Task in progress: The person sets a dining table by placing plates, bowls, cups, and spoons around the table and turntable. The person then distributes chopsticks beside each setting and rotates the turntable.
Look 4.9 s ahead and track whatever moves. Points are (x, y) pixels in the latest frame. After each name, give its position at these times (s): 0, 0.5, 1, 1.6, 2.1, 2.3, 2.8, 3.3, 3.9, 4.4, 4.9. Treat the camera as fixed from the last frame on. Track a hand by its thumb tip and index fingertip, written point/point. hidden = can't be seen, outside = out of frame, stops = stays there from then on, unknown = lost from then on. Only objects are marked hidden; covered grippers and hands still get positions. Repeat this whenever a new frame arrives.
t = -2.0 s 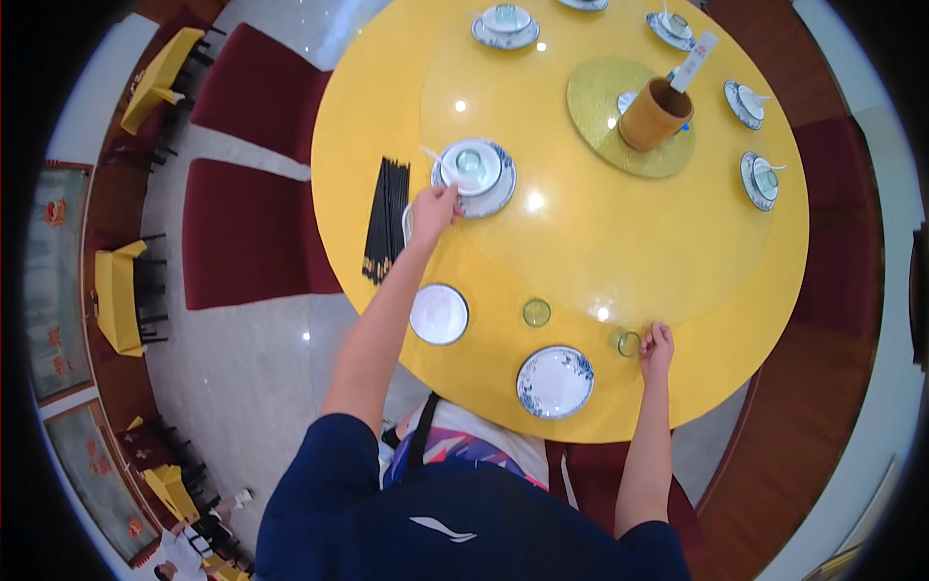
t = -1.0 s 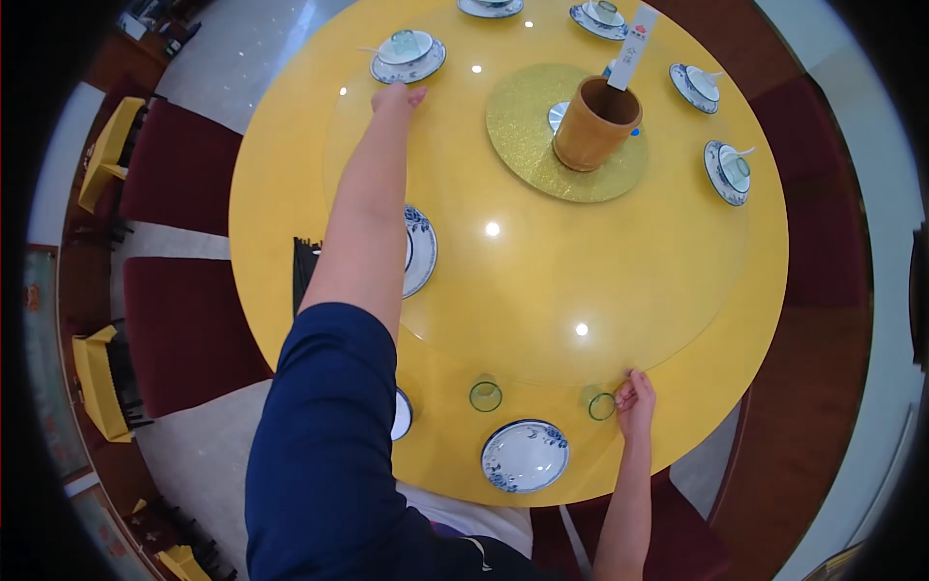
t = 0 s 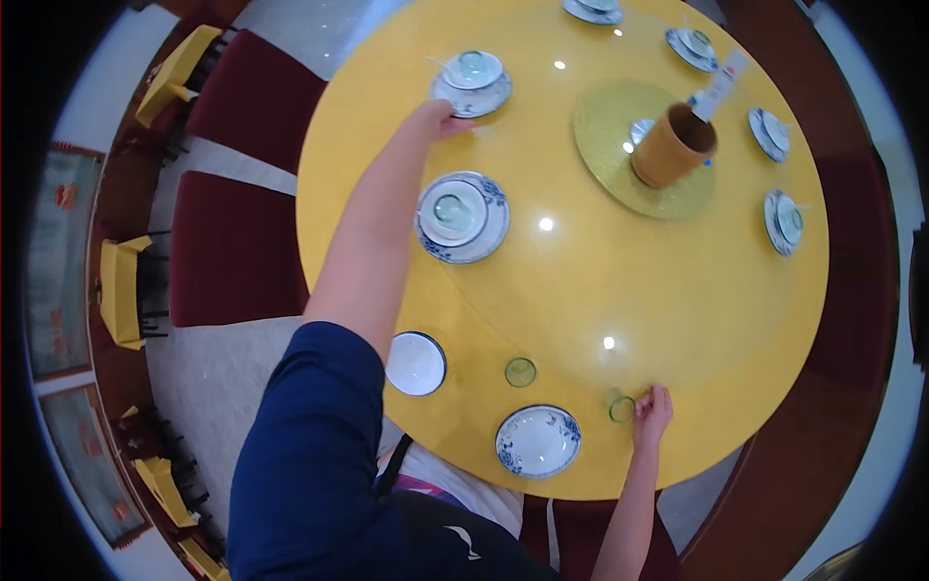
blue-patterned plate: (537, 440) (537, 440) (537, 440) (537, 440) (545, 441) (545, 442) (572, 444) (609, 324) (609, 320) (604, 328) (604, 328)
left hand: (453, 109)/(458, 112) (441, 104)/(433, 122) (387, 383)/(394, 396) (401, 379)/(398, 376) (403, 381)/(403, 379) (399, 379)/(400, 378) (377, 373)/(395, 389) (378, 372)/(396, 394) stops
right hand: (659, 385)/(656, 391) (660, 387)/(651, 395) (662, 391)/(651, 398) (637, 451)/(634, 448) (579, 461)/(587, 465) (578, 465)/(585, 470) (611, 469)/(607, 475) (652, 339)/(650, 347) (647, 334)/(645, 341) (673, 434)/(661, 444) (577, 473)/(575, 478)

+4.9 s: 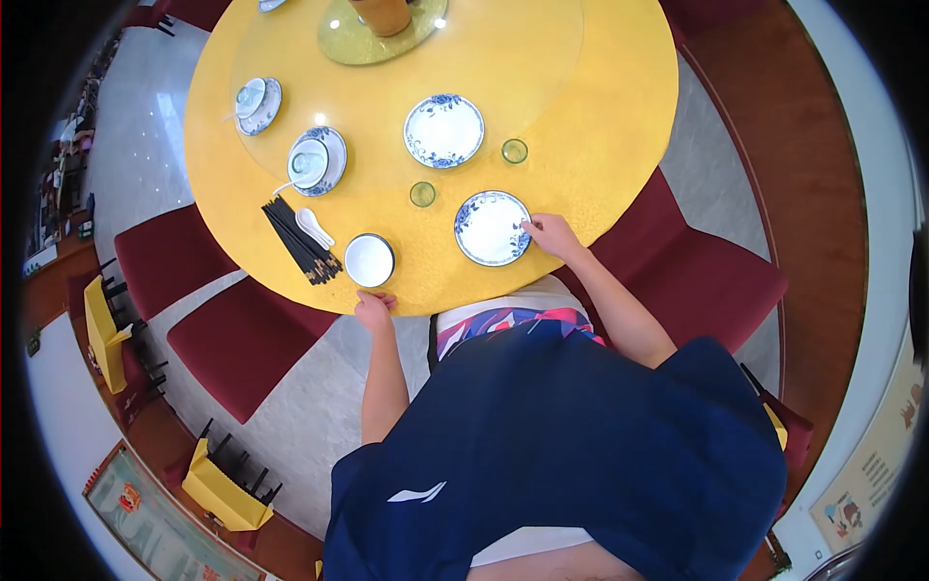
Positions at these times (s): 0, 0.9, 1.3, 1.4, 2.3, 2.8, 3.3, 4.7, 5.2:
blue-patterned plate: (492, 228) (531, 60) (532, 71) stops
white bowl: (369, 260) (369, 260) (369, 259) (369, 259) (370, 261) (370, 260) (369, 263) (435, 133) (437, 132)
left hand: (358, 288)/(382, 295) (370, 280)/(386, 288) (373, 276)/(385, 288) (374, 276)/(384, 288) (374, 279)/(387, 293) (374, 280)/(385, 291) (367, 283)/(379, 293) (405, 150)/(403, 170) (367, 279)/(364, 293)
right hand: (525, 223)/(535, 231) (558, 74)/(552, 84) (557, 81)/(555, 93) (557, 84)/(556, 98) (480, 122)/(489, 124) (552, 102)/(559, 120) (564, 95)/(565, 109) (460, 128)/(474, 135) (390, 258)/(407, 255)

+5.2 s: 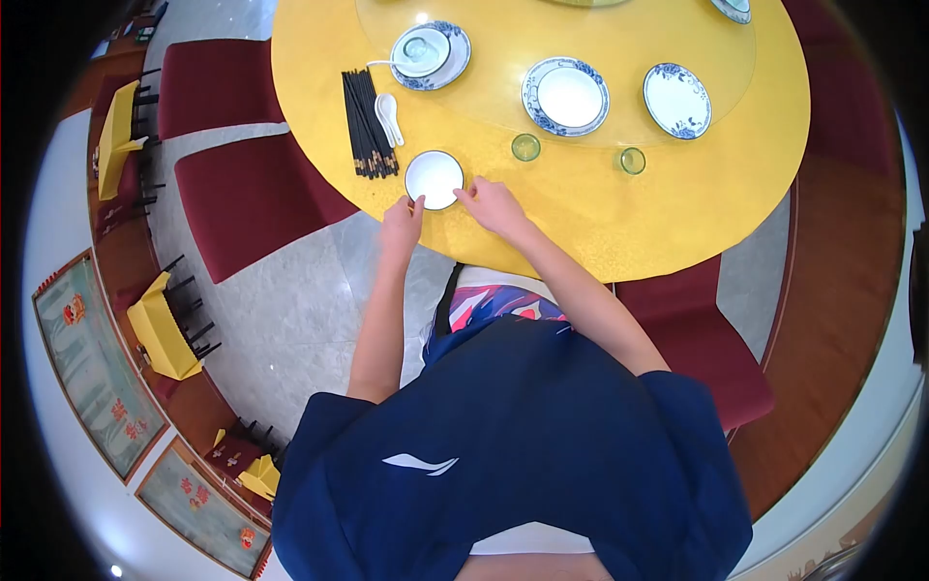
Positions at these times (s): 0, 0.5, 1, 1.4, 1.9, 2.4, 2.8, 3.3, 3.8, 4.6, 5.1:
white bowl: (434, 179) (459, 192) (635, 162) (688, 102) stops
small green glass cup: (525, 147) (525, 147) (525, 147) (525, 147) (525, 147) (529, 148) (543, 180) (562, 109) (570, 91) stops
small green glass cup: (630, 160) (630, 160) (630, 160) (630, 160) (630, 160) (630, 160) (631, 182) (638, 207) (671, 205) (687, 97) (686, 97)
left hand: (422, 198)/(410, 209) (439, 210)/(431, 223) (539, 205)/(527, 217) (530, 172)/(518, 209) (530, 181)/(517, 193) (542, 165)/(532, 132) (535, 183)/(533, 178) (586, 134)/(574, 112) (580, 108)/(575, 77) (474, 159)/(457, 144) (398, 130)/(381, 134)
right hand: (461, 190)/(477, 196) (484, 200)/(493, 208) (652, 185)/(648, 197) (698, 125)/(690, 139) (697, 120)/(689, 135) (642, 175)/(664, 166) (624, 198)/(641, 182) (628, 219)/(652, 208) (652, 203)/(679, 198) (676, 103)/(696, 87) (681, 175)/(701, 162)

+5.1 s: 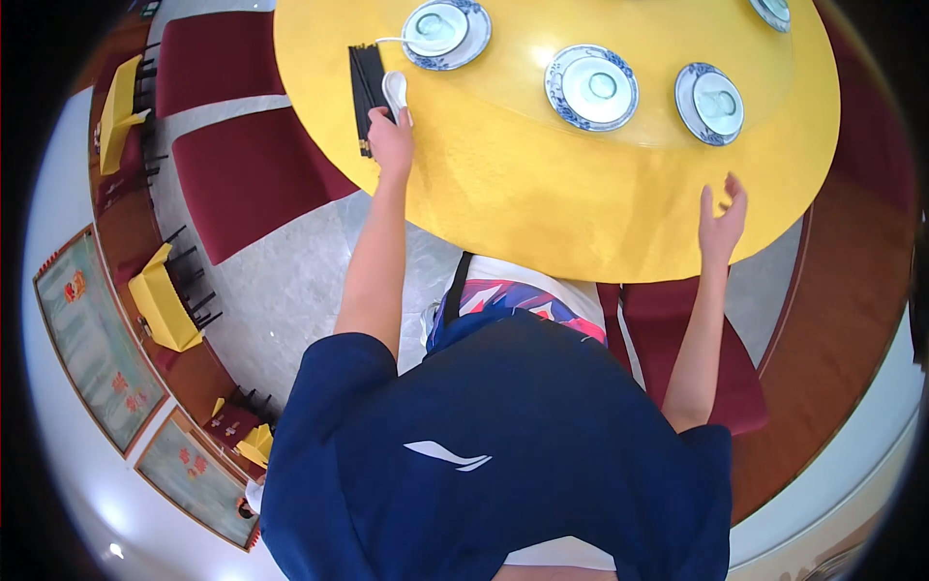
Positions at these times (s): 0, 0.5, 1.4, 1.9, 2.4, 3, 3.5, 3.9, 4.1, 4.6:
white ceramic spoon: (395, 94) (419, 110) (730, 165) (735, 119) (730, 127) stops
white ceramic spoon: (396, 99) (420, 114) (585, 181) (565, 194) (607, 165) (637, 111) (616, 107) stops
bundle of black chopsticks: (367, 96) (367, 96) (367, 96) (367, 96) (367, 96) (367, 96) (373, 101) (374, 102) (376, 104) (400, 147)
left hand: (405, 111)/(388, 114) (426, 124)/(425, 137) (581, 204)/(580, 213) (559, 213)/(562, 215) (602, 185)/(614, 193) (470, 156)/(483, 159) (394, 117)/(350, 119) (393, 111)/(351, 115) (399, 114)/(352, 117) (426, 160)/(378, 163)
right hand: (709, 188)/(730, 177) (664, 233)/(670, 224) (722, 182)/(715, 184) (737, 128)/(742, 136) (670, 188)/(667, 199) (632, 151)/(638, 161) (613, 135)/(626, 144) (612, 208)/(624, 210) (607, 231)/(617, 232) (614, 253)/(617, 253)

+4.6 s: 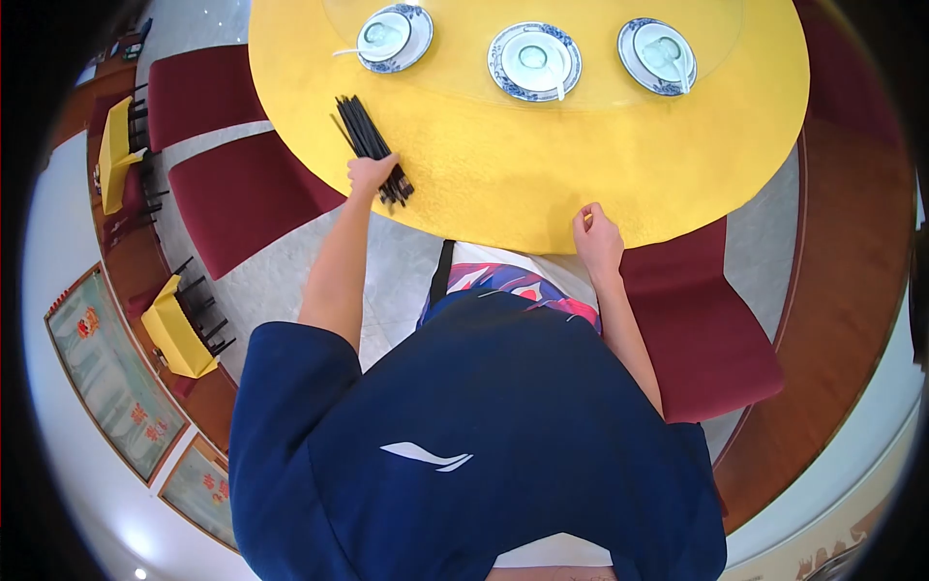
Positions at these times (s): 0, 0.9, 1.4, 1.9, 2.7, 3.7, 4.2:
bundle of black chopsticks: (372, 150) (405, 162) (416, 186) (421, 212) (462, 207) (436, 201) (419, 196)
left hand: (395, 158)/(354, 167) (418, 167)/(409, 173) (438, 200)/(439, 211) (437, 214)/(436, 207) (478, 210)/(475, 205) (442, 165)/(450, 178) (417, 168)/(434, 164)
right hand: (581, 216)/(586, 217) (620, 275)/(623, 276) (516, 235)/(527, 216) (362, 217)/(380, 233) (428, 200)/(445, 208) (465, 263)/(472, 259) (468, 250)/(472, 253)

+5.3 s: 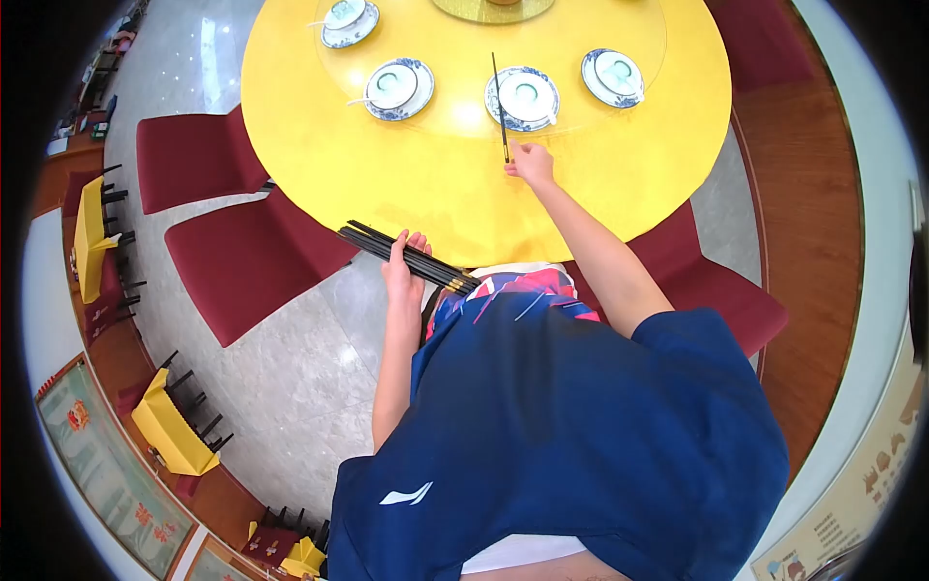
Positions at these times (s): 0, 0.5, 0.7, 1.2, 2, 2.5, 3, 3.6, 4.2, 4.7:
bundle of black chopsticks: (409, 259) (413, 264) (420, 257) (462, 218) (454, 224) (460, 237) (467, 237) (510, 218) (518, 220) (487, 238)
single black chopstick: (499, 107) (515, 48) stops
single black chopstick: hidden hidden hidden hidden (585, 97) (557, 100) stops
single black chopstick: hidden hidden hidden hidden hidden hidden hidden hidden (536, 212) (606, 134)
round glass turntable: (491, 20) (495, 20) (493, 24) (516, 31) (516, 31) (516, 31) (525, 26) (545, 48) stops
left hand: (400, 236)/(406, 232) (407, 241)/(413, 237) (417, 237)/(425, 230) (464, 197)/(473, 190) (455, 204)/(461, 203) (457, 213)/(461, 212) (465, 215)/(471, 214) (515, 198)/(521, 197) (519, 199)/(522, 194) (487, 217)/(487, 212)
right hand: (513, 143)/(515, 153) (581, 119)/(577, 123) (576, 122)/(574, 126) (545, 166)/(545, 172) (575, 151)/(574, 154) (592, 139)/(594, 148) (627, 118)/(625, 122) (566, 215)/(564, 223) (581, 253)/(580, 255) (616, 170)/(615, 174)

